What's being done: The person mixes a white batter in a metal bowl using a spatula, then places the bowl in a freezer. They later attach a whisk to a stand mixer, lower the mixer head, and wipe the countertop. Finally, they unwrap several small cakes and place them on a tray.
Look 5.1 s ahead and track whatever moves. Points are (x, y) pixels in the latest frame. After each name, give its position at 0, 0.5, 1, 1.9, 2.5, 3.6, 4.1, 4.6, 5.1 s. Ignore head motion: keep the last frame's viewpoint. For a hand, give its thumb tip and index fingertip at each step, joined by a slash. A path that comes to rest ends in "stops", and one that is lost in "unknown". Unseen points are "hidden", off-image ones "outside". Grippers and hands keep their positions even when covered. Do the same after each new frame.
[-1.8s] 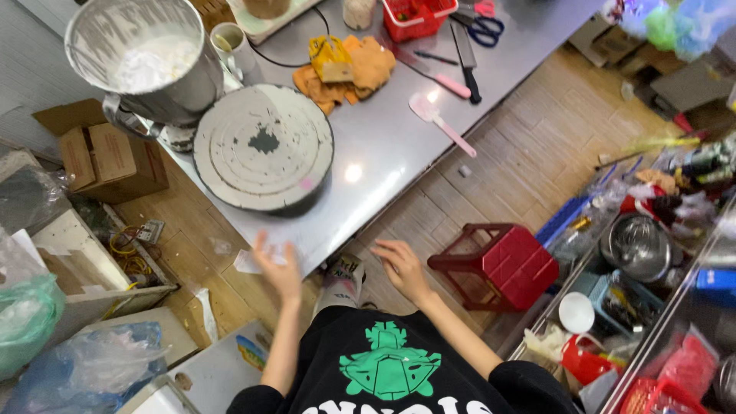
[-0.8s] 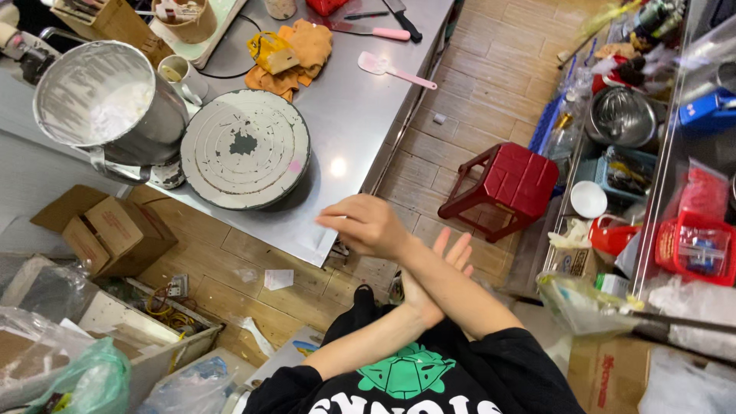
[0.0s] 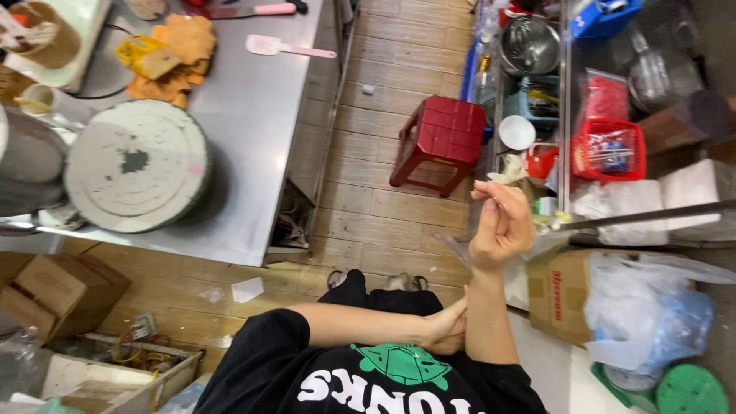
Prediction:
wire whisk attachment: (529, 45) (529, 45) (529, 45) (529, 45) (529, 45) hidden (523, 18) (509, 90) (445, 278)
left hand: (469, 292)/(502, 319) (477, 230)/(528, 241) (529, 220)/(551, 241) (450, 152)/(459, 165) (511, 72)/(514, 89) (512, 69)/(525, 61) (490, 45)/(503, 38) (465, 122)/(469, 116) (393, 204)/(399, 209)
right hand: (490, 198)/(490, 186) (539, 268)/(540, 258) (588, 327)/(599, 321) (502, 192)/(508, 181) (521, 112)/(523, 102) (409, 147)/(415, 147) (421, 132)/(429, 135) (439, 152)/(465, 174) (407, 264)/(394, 312)

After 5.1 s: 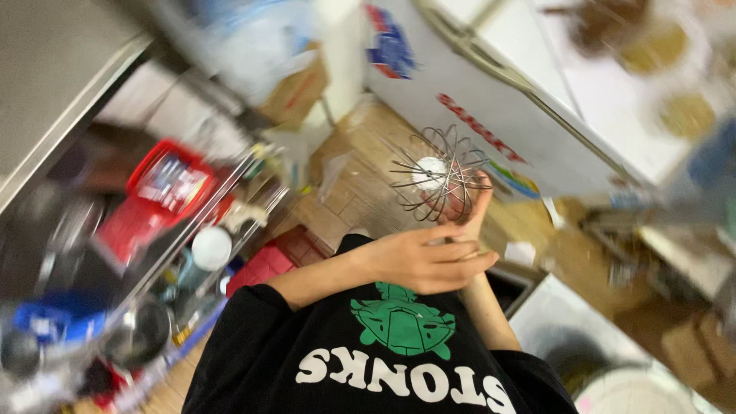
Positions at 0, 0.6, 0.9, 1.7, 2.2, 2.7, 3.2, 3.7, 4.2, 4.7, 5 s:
wire whisk attachment: (438, 174) (579, 163) (589, 204) (702, 369) outside outside outside outside outside outside outside
left hand: (461, 269)/(464, 261) (558, 171)/(614, 164) (601, 209)/(633, 222) outside/(700, 378) outside outside outside outside outside (692, 413)/outside outside
right hand: (451, 204)/(480, 171) (534, 206)/(572, 182) (560, 232)/(576, 227) (631, 377)/(665, 404) (652, 404)/outside outside outside outside outside outside outside

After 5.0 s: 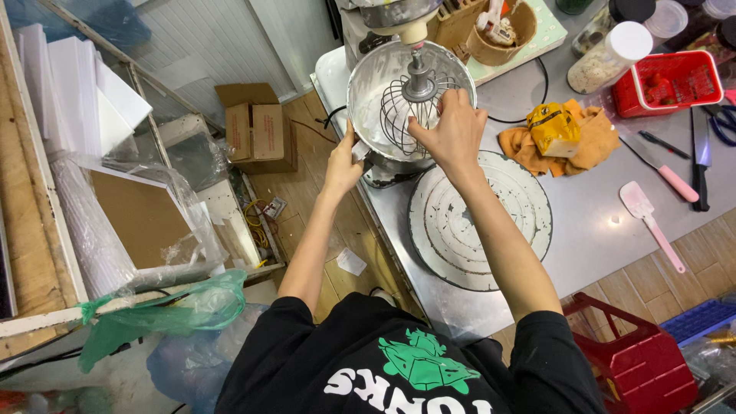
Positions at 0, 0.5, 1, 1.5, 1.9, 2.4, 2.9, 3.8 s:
wire whisk attachment: (415, 108) (418, 102) (418, 111) (422, 112) (424, 111) (432, 105) stops
steel mixing bowl with white batter: (409, 103) (426, 98) (412, 106) (428, 120) (429, 121) (429, 119) (432, 115) (422, 115)
left hand: (362, 157)/(347, 108) (365, 134)/(362, 90) (344, 127)/(356, 90) (349, 150)/(367, 99) (349, 152)/(365, 102) (355, 153)/(365, 101) (360, 157)/(367, 105) (366, 158)/(354, 119)
right hand: (412, 122)/(441, 111) (426, 119)/(450, 108) (429, 118)/(449, 105) (425, 111)/(451, 105) (435, 100)/(460, 95) (446, 86)/(471, 84) (440, 86)/(469, 87) (299, 187)/(307, 142)

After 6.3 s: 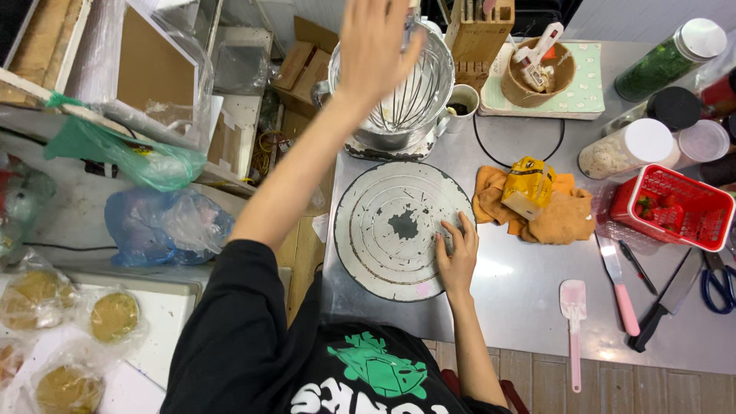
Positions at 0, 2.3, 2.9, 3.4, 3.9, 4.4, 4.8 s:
white stand mixer head: hidden (404, 51) (399, 32) (395, 17) outside stops
right hand: (438, 237)/(443, 225) (434, 237)/(442, 219) (430, 240)/(442, 222) (473, 76)/(477, 56) outside unknown

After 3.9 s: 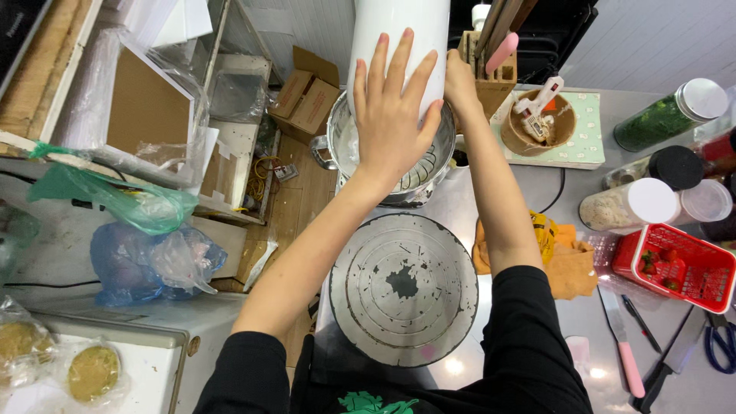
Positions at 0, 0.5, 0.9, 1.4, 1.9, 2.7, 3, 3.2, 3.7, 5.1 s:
white stand mixer head: (398, 58) (398, 65) (397, 64) (396, 68) (398, 63) (396, 60) (393, 56) (395, 49) (395, 55) (405, 72)
left hand: (435, 103)/(433, 54) (435, 103)/(433, 53) (434, 107)/(432, 56) (434, 105)/(432, 55) (435, 107)/(433, 57) (429, 109)/(428, 61) (424, 113)/(425, 64) (423, 113)/(425, 66) (421, 116)/(425, 67) (429, 112)/(435, 61)

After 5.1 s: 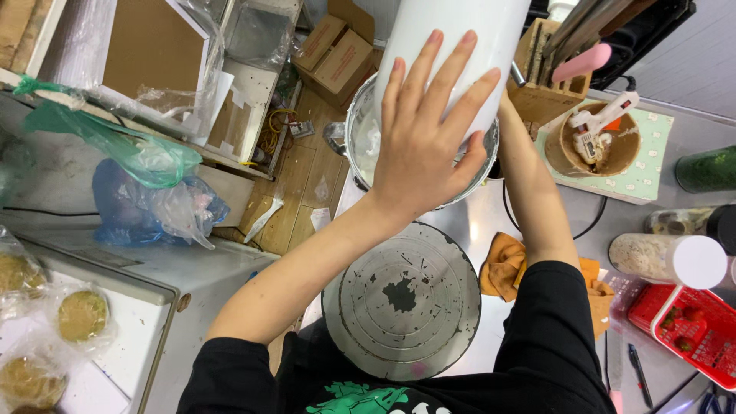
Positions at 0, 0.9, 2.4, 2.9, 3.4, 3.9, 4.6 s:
steel mixing bowl with white batter: (416, 144) (416, 144) (428, 140) (433, 141) (417, 139) (431, 141) (432, 135)
left hand: (471, 131)/(494, 72) (473, 132)/(494, 74) (343, 116)/(338, 139) (378, 58)/(365, 80) (344, 88)/(343, 110) (345, 124)/(342, 143) (385, 187)/(348, 153)

